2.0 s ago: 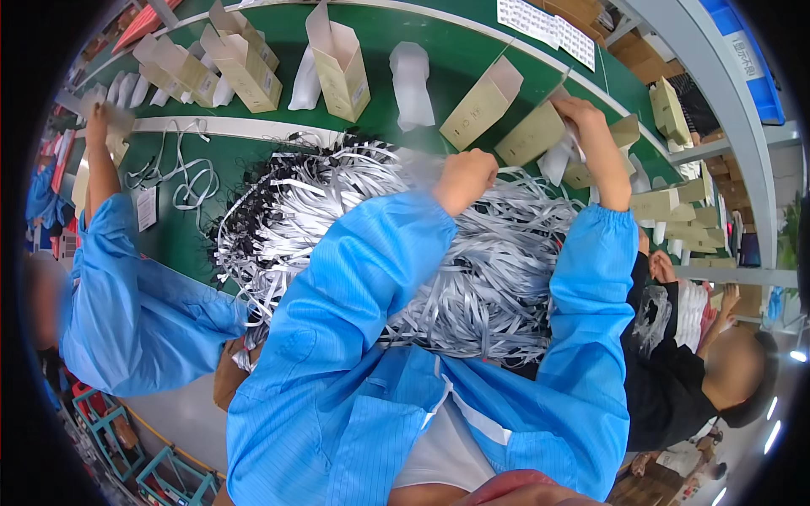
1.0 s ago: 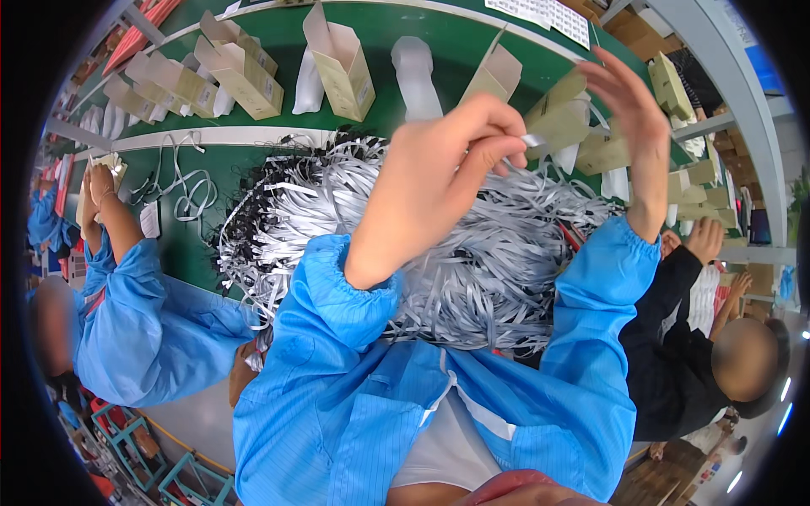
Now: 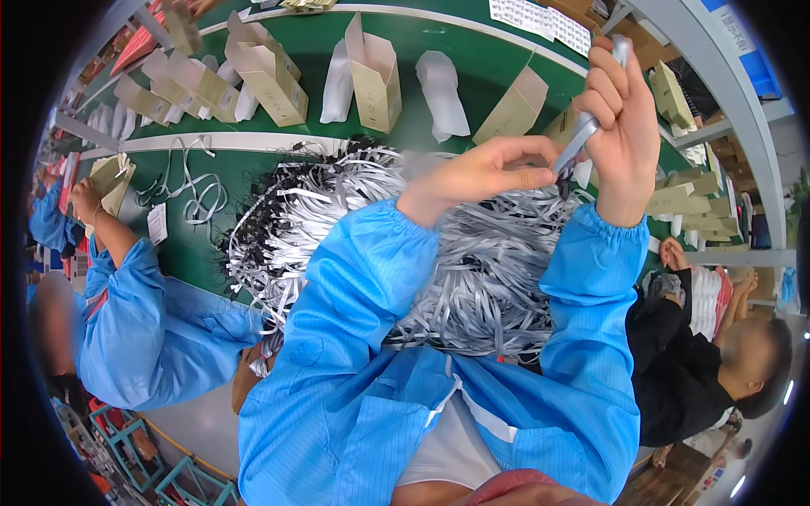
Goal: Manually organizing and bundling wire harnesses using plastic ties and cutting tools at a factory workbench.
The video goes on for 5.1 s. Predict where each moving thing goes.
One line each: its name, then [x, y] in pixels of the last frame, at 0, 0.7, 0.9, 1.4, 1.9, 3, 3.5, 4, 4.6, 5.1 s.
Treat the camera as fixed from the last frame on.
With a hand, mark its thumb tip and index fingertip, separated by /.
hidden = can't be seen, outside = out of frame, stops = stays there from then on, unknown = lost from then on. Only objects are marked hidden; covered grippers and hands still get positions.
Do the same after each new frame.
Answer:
gray lanyard with black clip: [585, 129] [543, 133] [562, 111] hidden hidden hidden hidden hidden hidden hidden
gray lanyard with black clip: hidden hidden hidden hidden [460, 139] [521, 80] [455, 70] hidden hidden hidden
gray lanyard with black clip: hidden hidden hidden hidden hidden hidden hidden [485, 149] [491, 78] [434, 100]
left hand: [553, 178]/[557, 180] [528, 136]/[530, 124] [499, 141]/[495, 130] [459, 179]/[462, 172] [437, 105]/[450, 74] [482, 103]/[483, 118] [447, 179]/[444, 168] [472, 143]/[482, 137] [437, 116]/[461, 97] [387, 59]/[407, 90]
right hand: [627, 45]/[614, 40] [554, 80]/[541, 91] [600, 60]/[586, 72] [549, 90]/[539, 93] [476, 172]/[453, 149] [548, 23]/[527, 41] [457, 30]/[452, 45] [481, 104]/[468, 77] [574, 7]/[503, 5] [426, 91]/[421, 113]

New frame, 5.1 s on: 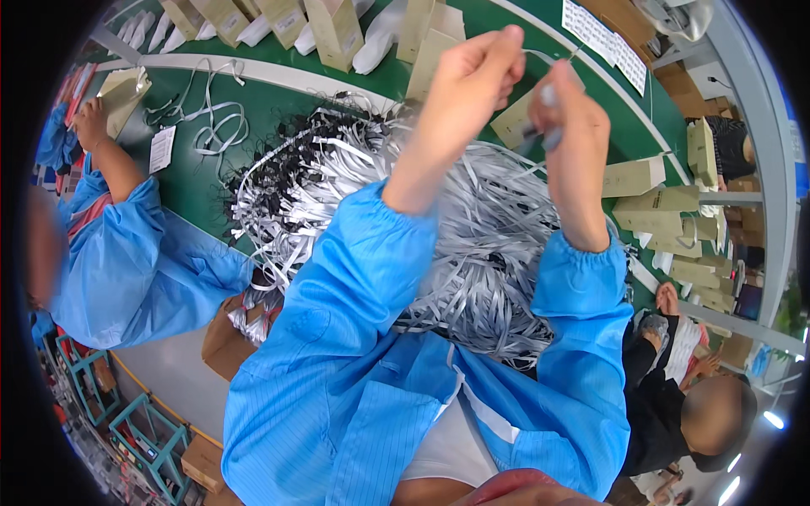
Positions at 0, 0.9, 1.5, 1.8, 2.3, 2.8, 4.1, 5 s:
gray lanyard with black clip: [547, 101] outside outside outside outside hidden hidden hidden
left hand: [519, 40]/[524, 80] [465, 166]/[485, 154] [474, 184]/[479, 181] [467, 185]/[478, 182] [477, 195]/[487, 186] [514, 175]/[517, 164] [513, 180]/[515, 171] [517, 79]/[524, 57]
right hand: [540, 88]/[519, 106] outside outside [488, 29]/[493, 27] outside [567, 5]/[559, 17] [538, 17]/[534, 15] [700, 128]/[663, 104]

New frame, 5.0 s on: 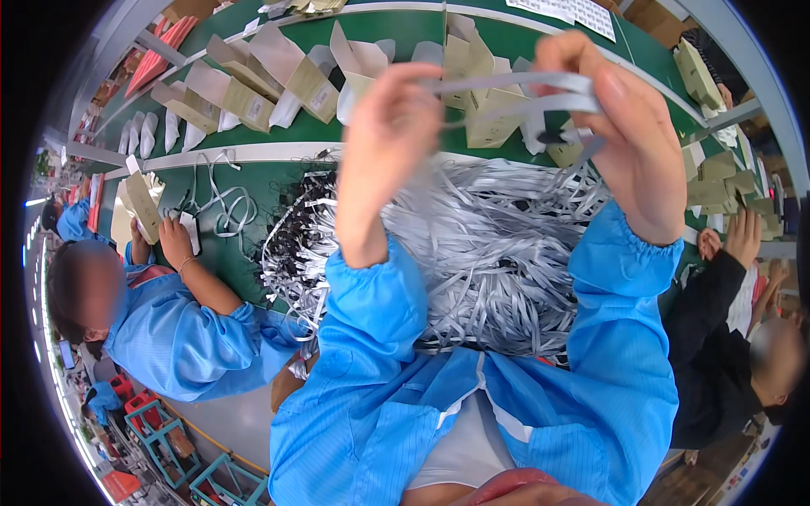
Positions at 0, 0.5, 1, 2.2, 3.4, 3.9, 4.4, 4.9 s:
gray lanyard with black clip: [532, 95] [561, 101] [580, 105] hidden hidden hidden hidden hidden
gray lanyard with black clip: hidden hidden hidden hidden [527, 86] [482, 45] hidden hidden
left hand: [428, 95]/[428, 69] [518, 102]/[508, 146] [525, 103]/[521, 139] [533, 179]/[543, 180] [502, 81]/[512, 102] [494, 166]/[482, 163] [477, 190]/[481, 173] [492, 200]/[495, 193]
right hand: [607, 47]/[550, 46] [510, 87]/[513, 109] [623, 25]/[613, 35] [582, 90]/[566, 53] [510, 58]/[508, 59] outside [483, 61]/[478, 59] [517, 134]/[533, 139]

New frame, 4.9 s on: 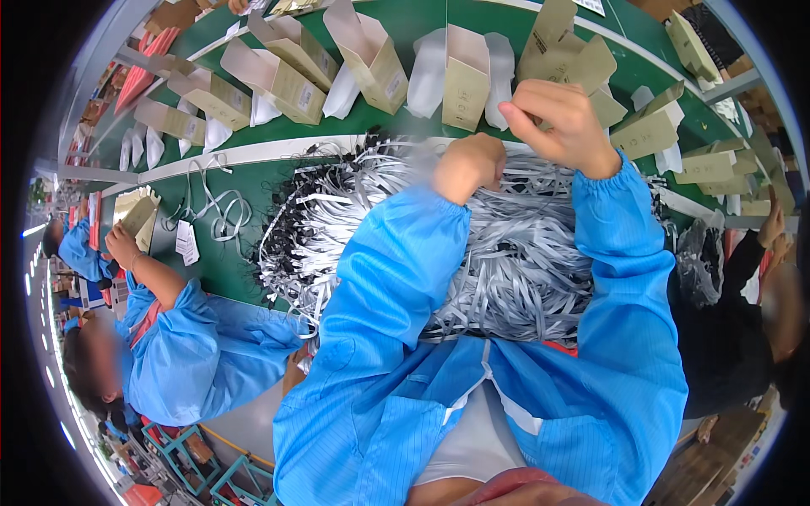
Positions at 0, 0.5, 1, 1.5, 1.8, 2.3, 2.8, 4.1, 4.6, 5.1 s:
gray lanyard with black clip: hidden hidden [500, 72] [526, 95] [472, 107] [486, 63] [397, 65] [441, 95] [481, 56] [471, 82]
left hand: [488, 182]/[490, 174] [519, 155]/[523, 149] [349, 78]/[346, 60] [492, 126]/[498, 142] [448, 74]/[449, 62] [441, 69]/[435, 56] [402, 50]/[406, 39] [420, 88]/[436, 107] [435, 62]/[440, 75] [460, 52]/[430, 24]
right hand: [504, 109]/[522, 113] [501, 118]/[493, 106] [550, 55]/[510, 79] [548, 23]/[530, 36] [454, 64]/[448, 116] outside/[482, 16] [415, 59]/[427, 80] [429, 121]/[418, 129] outside/[481, 9] [473, 39]/[486, 77]

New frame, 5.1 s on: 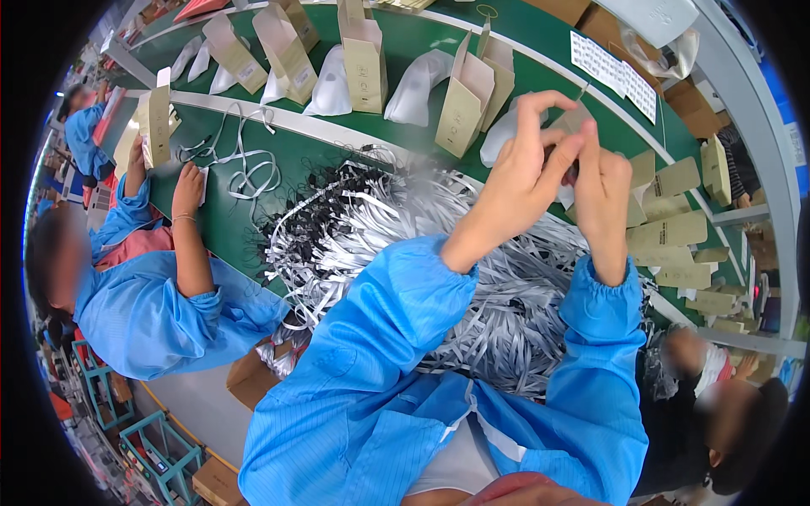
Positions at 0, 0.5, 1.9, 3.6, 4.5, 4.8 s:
gray lanyard with black clip: [570, 167] [629, 198] hidden hidden hidden hidden
gray lanyard with black clip: hidden hidden hidden [613, 188] [571, 117] [584, 148]
left hand: [580, 143]/[565, 106] [454, 67]/[407, 39] [350, 187]/[350, 186] [618, 243]/[631, 103] [522, 60]/[585, 103] [614, 123]/[589, 93]
right hand: [585, 131]/[575, 164] [679, 147]/[670, 154] [608, 127]/[600, 128] [628, 201]/[613, 203] [583, 182]/[590, 157] [608, 178]/[595, 165]

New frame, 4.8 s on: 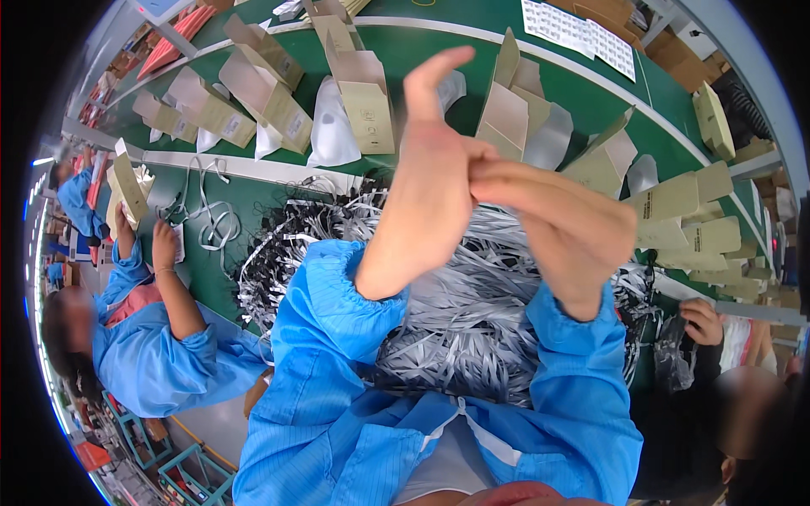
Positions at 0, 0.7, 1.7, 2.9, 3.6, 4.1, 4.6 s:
gray lanyard with black clip: [492, 145] [555, 180] [639, 137] [641, 72] [652, 93] hidden hidden
open beige carton: [502, 124] [511, 171] [578, 181] stops
open beige carton: [525, 86] [524, 121] [618, 119] stops
left hand: [457, 120]/[485, 66] [488, 210]/[493, 203] [475, 203]/[458, 189] [493, 197]/[492, 193] [493, 199]/[492, 196] [488, 203]/[493, 198] [299, 311]/[281, 285]
right hand: [524, 185]/[494, 173] [568, 148]/[560, 131] [673, 118]/[670, 98] [682, 70]/[681, 66] [681, 84]/[674, 64] [646, 142]/[634, 108] [482, 372]/[451, 333]

